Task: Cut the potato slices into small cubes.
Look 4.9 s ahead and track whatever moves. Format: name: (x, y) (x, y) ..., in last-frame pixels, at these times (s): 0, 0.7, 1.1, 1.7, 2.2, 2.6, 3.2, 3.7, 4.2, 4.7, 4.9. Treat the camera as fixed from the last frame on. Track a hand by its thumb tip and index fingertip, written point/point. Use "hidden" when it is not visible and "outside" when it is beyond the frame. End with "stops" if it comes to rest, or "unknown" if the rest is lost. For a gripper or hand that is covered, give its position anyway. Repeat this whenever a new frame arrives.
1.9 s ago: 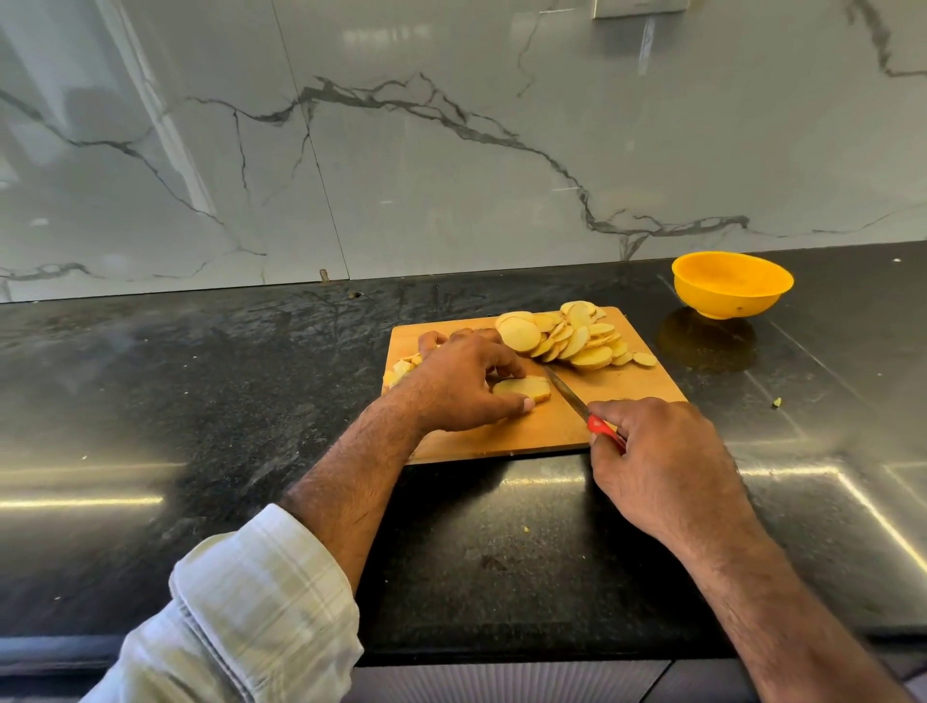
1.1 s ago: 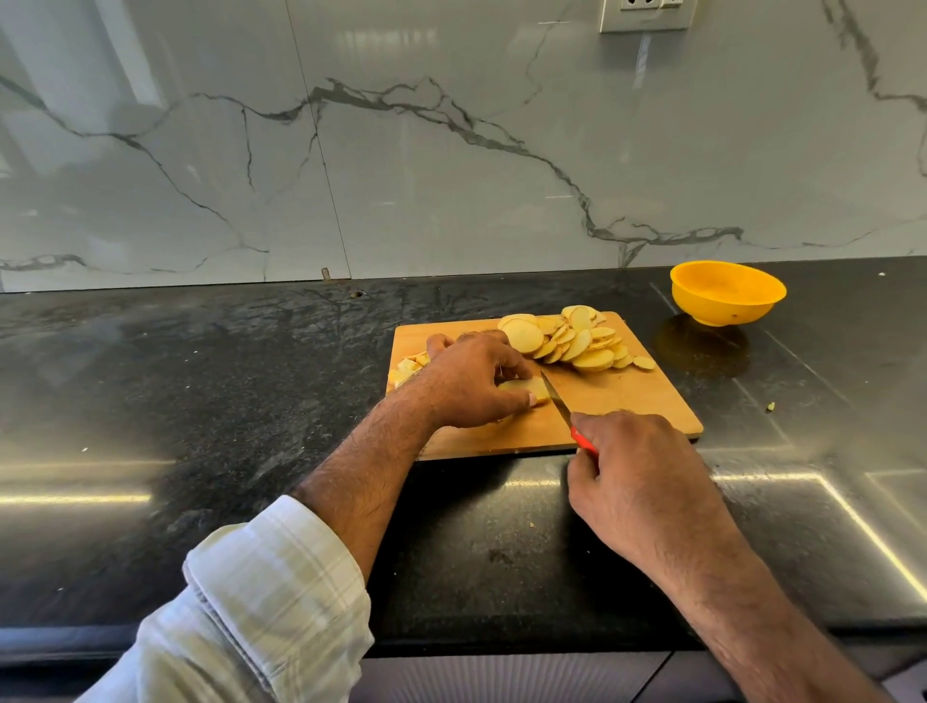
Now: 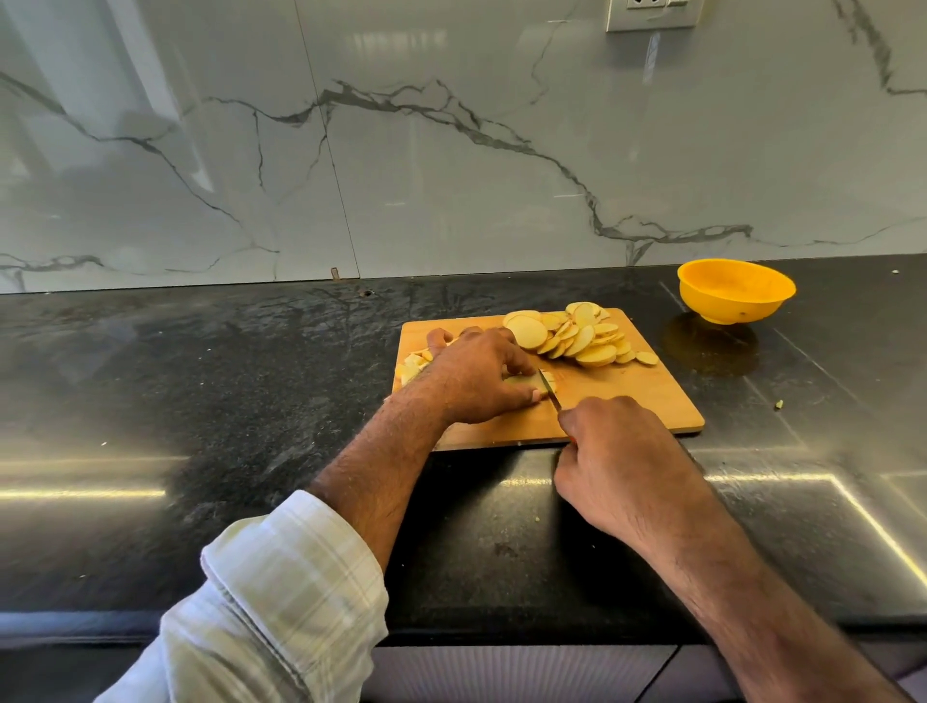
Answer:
small knife with red handle: (558, 406) (547, 399) (551, 409) (540, 406) (538, 409) (533, 411) (531, 392) (522, 406) (539, 394) (541, 396) (537, 386)
left hand: (541, 383)/(535, 366) (528, 382)/(526, 371) (528, 380)/(524, 368) (522, 381)/(517, 373) (521, 382)/(514, 373) (513, 380)/(506, 378) (513, 384)/(506, 378) (508, 385)/(501, 382) (499, 366)/(508, 362) (498, 367)/(519, 342) (494, 367)/(516, 342)
right hand: (561, 449)/(566, 446) (541, 433)/(545, 403) (549, 447)/(545, 424) (529, 449)/(540, 430) (532, 459)/(538, 441) (525, 447)/(531, 432) (521, 416)/(525, 408) (516, 437)/(521, 422) (531, 413)/(529, 392) (533, 423)/(539, 394) (528, 427)/(541, 394)

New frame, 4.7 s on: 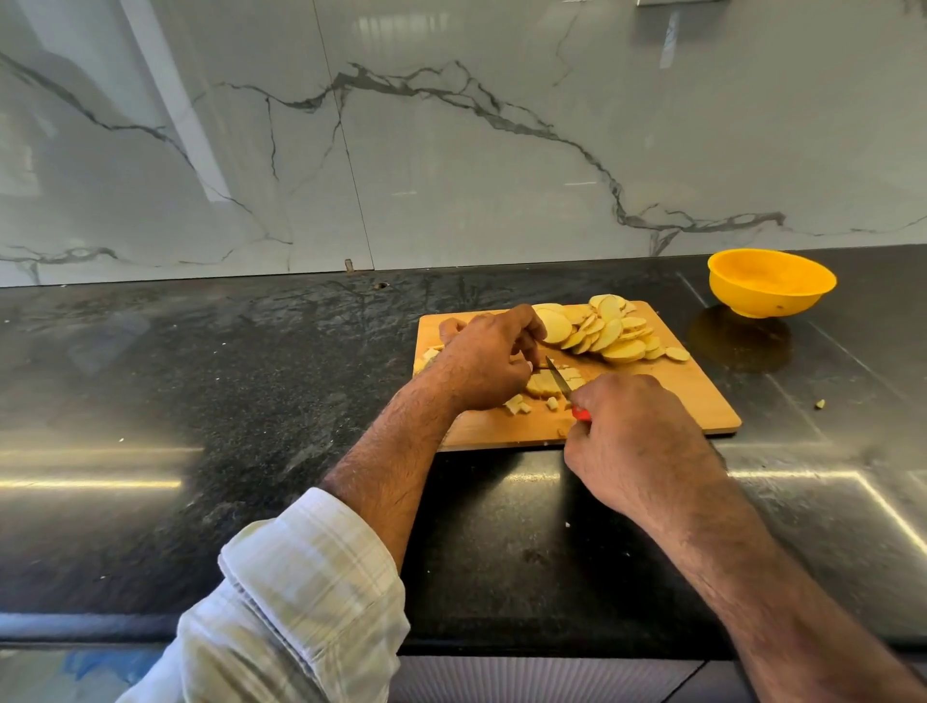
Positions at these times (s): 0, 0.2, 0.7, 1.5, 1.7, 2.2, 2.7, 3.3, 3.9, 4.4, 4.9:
small knife with red handle: (569, 396) (566, 385) (565, 386) (609, 394) (583, 392) (555, 385) (556, 379) (555, 357) (576, 371) (574, 369) (558, 376)
potato slice cut into strips: (552, 381) (545, 383) (538, 383) (556, 374) (543, 374) (521, 378) (515, 375) hidden hidden hidden hidden
pile of diced potato: hidden hidden (504, 390) (504, 390) (504, 390) (493, 376) (488, 375) (510, 384) (510, 384) (510, 384) (503, 378)
left hand: (521, 363)/(543, 338) (517, 364)/(541, 337) (509, 352)/(527, 330) (511, 343)/(526, 328) (497, 328)/(503, 310) (474, 275)/(468, 307) (450, 261)/(452, 281) (547, 341)/(505, 284) (511, 325)/(488, 286) (480, 278)/(469, 297) (457, 260)/(484, 282)
right hand: (561, 424)/(567, 393) (556, 428)/(569, 393) (562, 416)/(564, 386) (612, 413)/(606, 377) (581, 410)/(577, 376) (555, 392)/(545, 359) (563, 385)/(552, 357) (562, 365)/(561, 345) (580, 376)/(582, 355) (571, 380)/(570, 354) (558, 390)/(557, 370)

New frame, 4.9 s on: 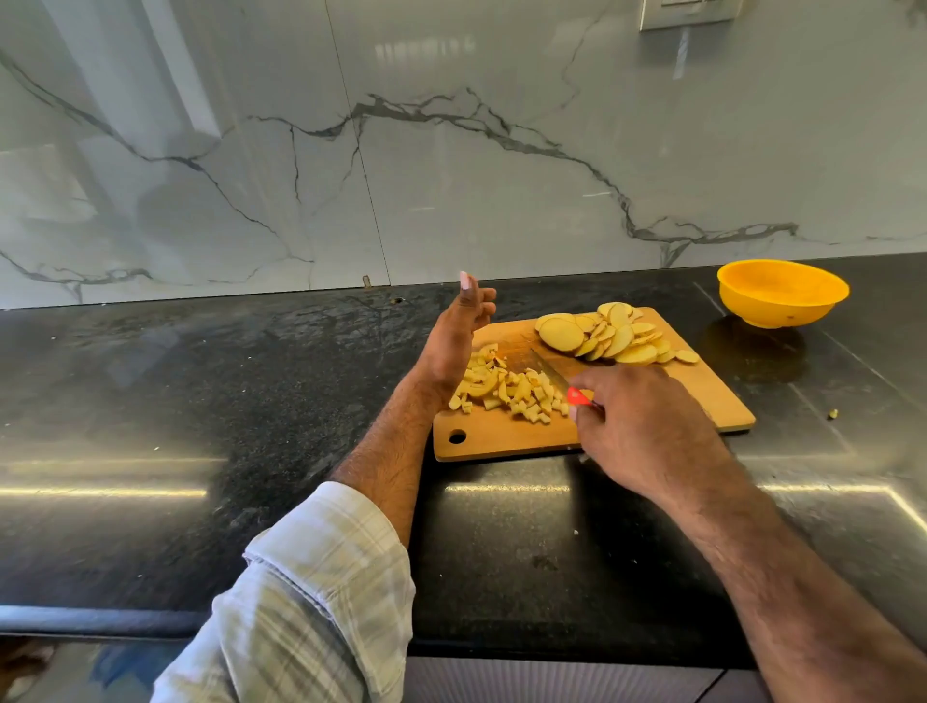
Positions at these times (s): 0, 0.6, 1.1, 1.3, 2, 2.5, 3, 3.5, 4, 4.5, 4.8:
small knife with red handle: (566, 387) (567, 402) (627, 335) (634, 336) (615, 347) (616, 345) (604, 354) (598, 360) (588, 370) (583, 373) (590, 384)
round potato slice: (561, 335) (561, 335) (561, 335) (563, 334) (562, 342) (562, 338) (538, 331) (536, 329) (538, 336) (529, 305) (516, 303)
pile of diced potato: (510, 388) (511, 391) (535, 392) stops
left hand: (468, 276)/(495, 297) (482, 278)/(499, 298) (561, 339)/(562, 304) (570, 346)/(575, 310) (560, 346)/(561, 326) (562, 334)/(560, 322) (531, 324)/(530, 315) (526, 316)/(525, 311) (531, 335)/(540, 327) (516, 304)/(523, 300) (508, 300)/(506, 292)
right hand: (566, 401)/(565, 381) (559, 430)/(565, 399) (623, 353)/(623, 327) (629, 353)/(628, 325) (610, 368)/(609, 338) (612, 363)/(609, 334) (608, 370)/(601, 344) (603, 377)/(594, 352) (592, 387)/(580, 362) (589, 387)/(575, 362) (602, 389)/(586, 375)

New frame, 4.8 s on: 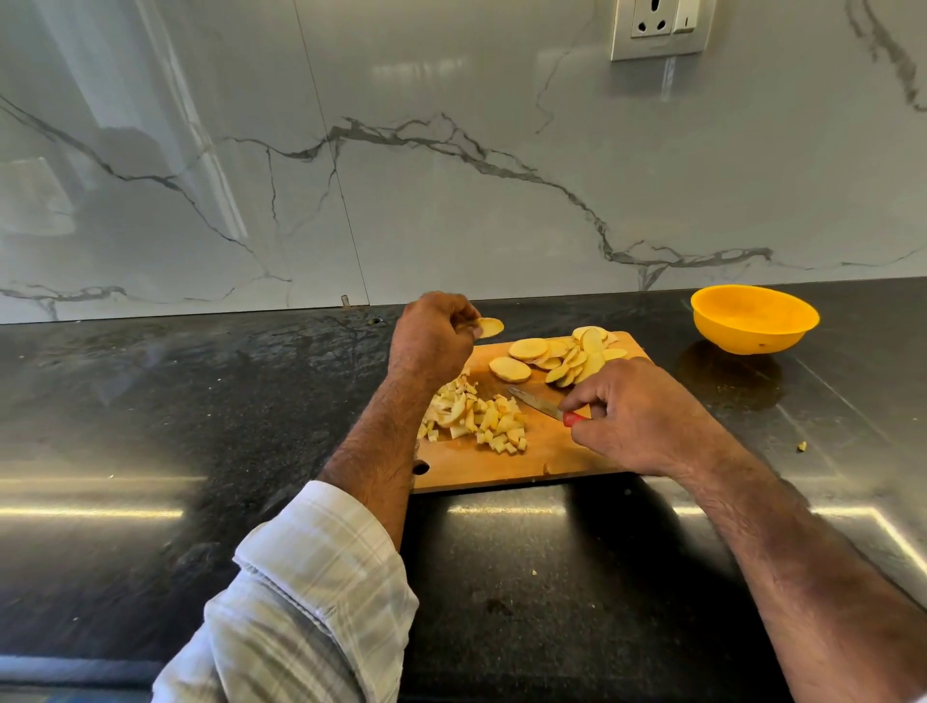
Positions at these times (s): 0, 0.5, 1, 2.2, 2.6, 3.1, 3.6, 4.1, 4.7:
small knife with red handle: (556, 413) (572, 404) (593, 426) (576, 433) (566, 431) (555, 416) (560, 422) (578, 453) (559, 427)
round potato slice: (487, 328) (498, 371) (539, 402) (550, 410) (553, 410) (552, 406) stops
left hand: (479, 325)/(477, 317) (486, 347)/(507, 348) (539, 390)/(543, 370) (551, 416)/(548, 401) (552, 413)/(548, 400) (545, 416)/(549, 402) (541, 417)/(546, 403) (547, 415)/(544, 399) (533, 412)/(532, 411)
right hand: (568, 419)/(553, 403) (574, 407)/(565, 393) (596, 444)/(595, 416) (571, 462)/(580, 448) (561, 472)/(568, 447) (551, 471)/(559, 440) (562, 447)/(558, 413) (580, 485)/(573, 445) (551, 449)/(555, 414)

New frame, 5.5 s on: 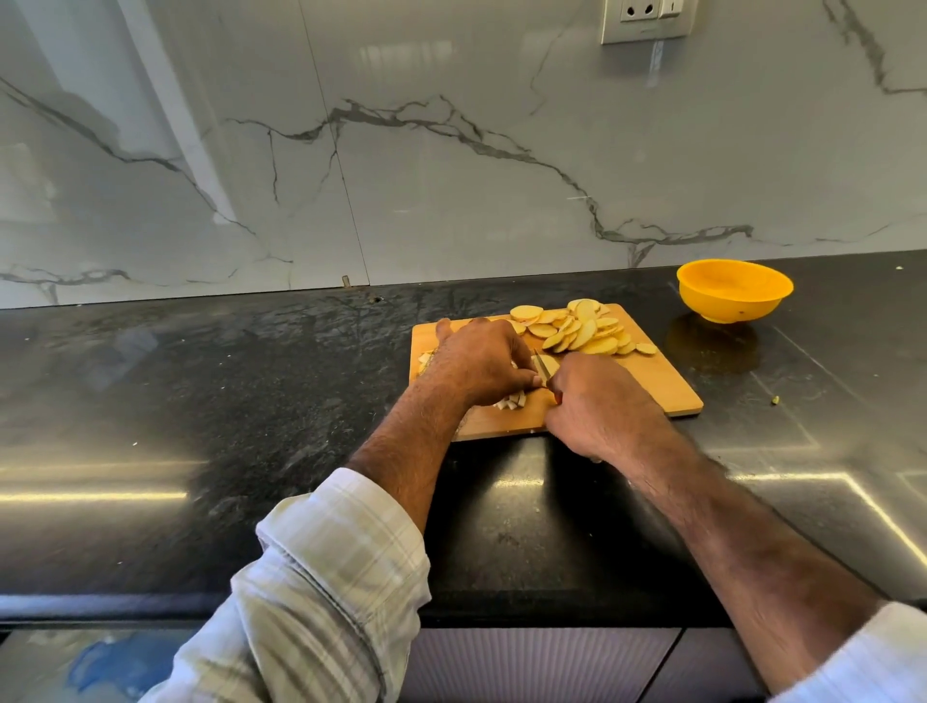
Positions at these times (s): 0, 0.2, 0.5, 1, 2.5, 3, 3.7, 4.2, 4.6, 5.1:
small knife with red handle: (549, 381) (568, 406) (559, 382) (542, 379) (601, 395) (601, 393) (588, 393) (588, 386) (572, 395) (574, 399)
left hand: (539, 371)/(528, 371) (539, 374)/(529, 371) (530, 371)/(526, 373) (529, 377)/(527, 374) (571, 376)/(547, 355) (553, 378)/(536, 357) (560, 376)/(546, 358) (559, 376)/(558, 355) (553, 377)/(552, 372) (549, 379)/(551, 373)
right hand: (546, 413)/(554, 395) (565, 438)/(563, 403) (553, 408)/(555, 374) (537, 408)/(546, 390) (602, 417)/(595, 380) (604, 412)/(597, 379) (583, 412)/(577, 384) (582, 408)/(582, 373) (569, 432)/(568, 403) (575, 435)/(575, 412)

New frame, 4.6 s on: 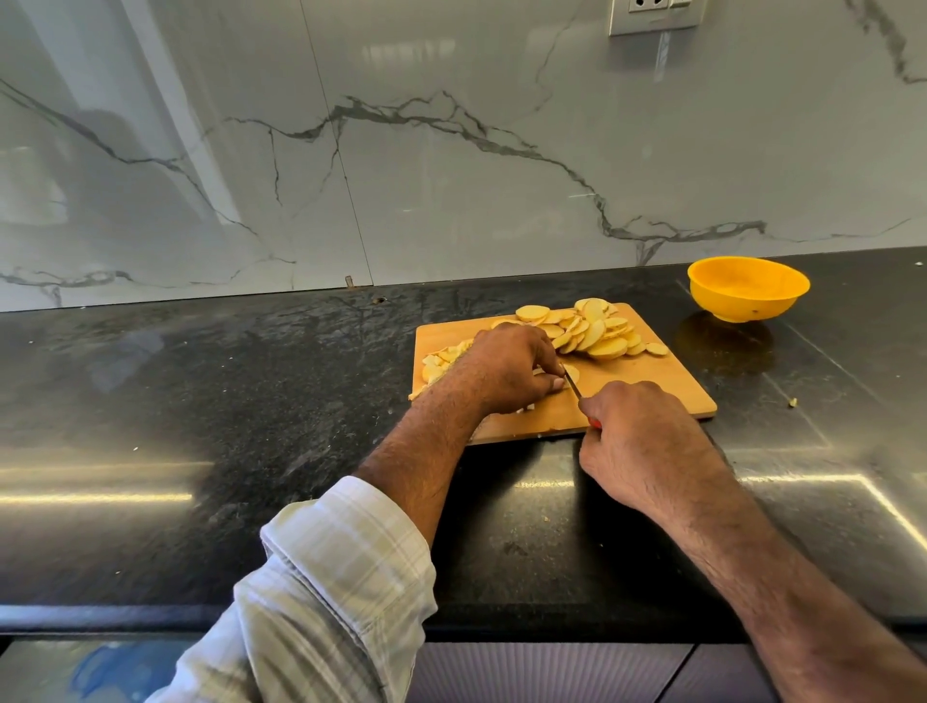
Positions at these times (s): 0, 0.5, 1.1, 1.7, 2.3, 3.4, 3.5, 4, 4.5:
small knife with red handle: (581, 399) (583, 403) (572, 398) (581, 407) (556, 386) (554, 398) (562, 408) (550, 405) (565, 406)
left hand: (561, 379)/(559, 375) (556, 381)/(558, 376) (549, 382)/(547, 379) (545, 382)/(542, 379) (541, 385)/(541, 382) (536, 381)/(535, 379) (537, 382)/(534, 380) (531, 375)/(526, 378) (531, 375)/(526, 377)
right hand: (578, 438)/(576, 407) (584, 441)/(583, 416) (566, 428)/(568, 407) (581, 435)/(576, 407) (547, 424)/(556, 405) (549, 432)/(551, 406) (558, 441)/(558, 412) (544, 432)/(548, 413) (572, 425)/(560, 401)

